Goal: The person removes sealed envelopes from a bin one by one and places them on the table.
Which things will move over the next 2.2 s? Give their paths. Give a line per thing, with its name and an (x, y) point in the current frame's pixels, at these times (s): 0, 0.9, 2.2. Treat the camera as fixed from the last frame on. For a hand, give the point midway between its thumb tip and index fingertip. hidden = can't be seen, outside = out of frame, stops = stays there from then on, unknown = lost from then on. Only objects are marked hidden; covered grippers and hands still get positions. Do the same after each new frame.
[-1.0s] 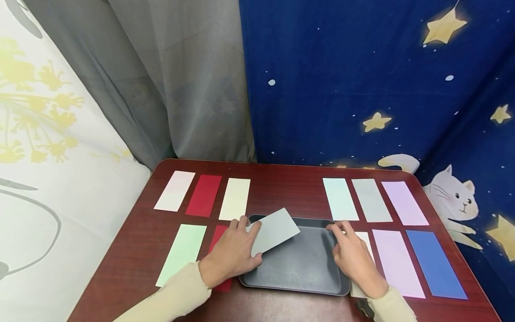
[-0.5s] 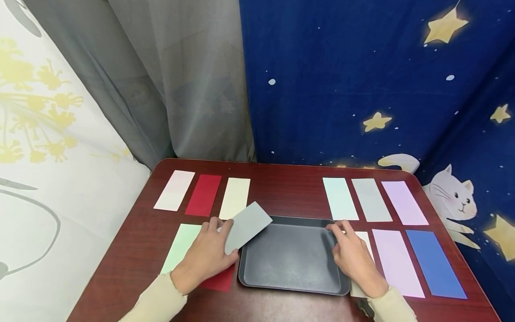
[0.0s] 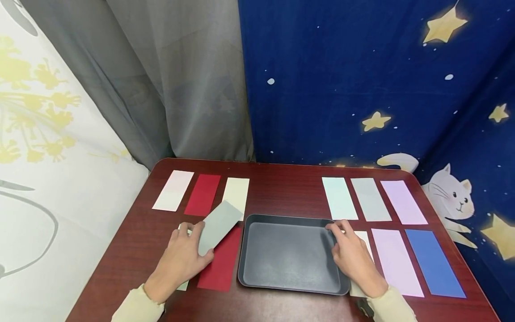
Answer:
gray-green envelope: (215, 229) (179, 240) (148, 247)
left hand: (201, 237) (165, 250) (138, 254)

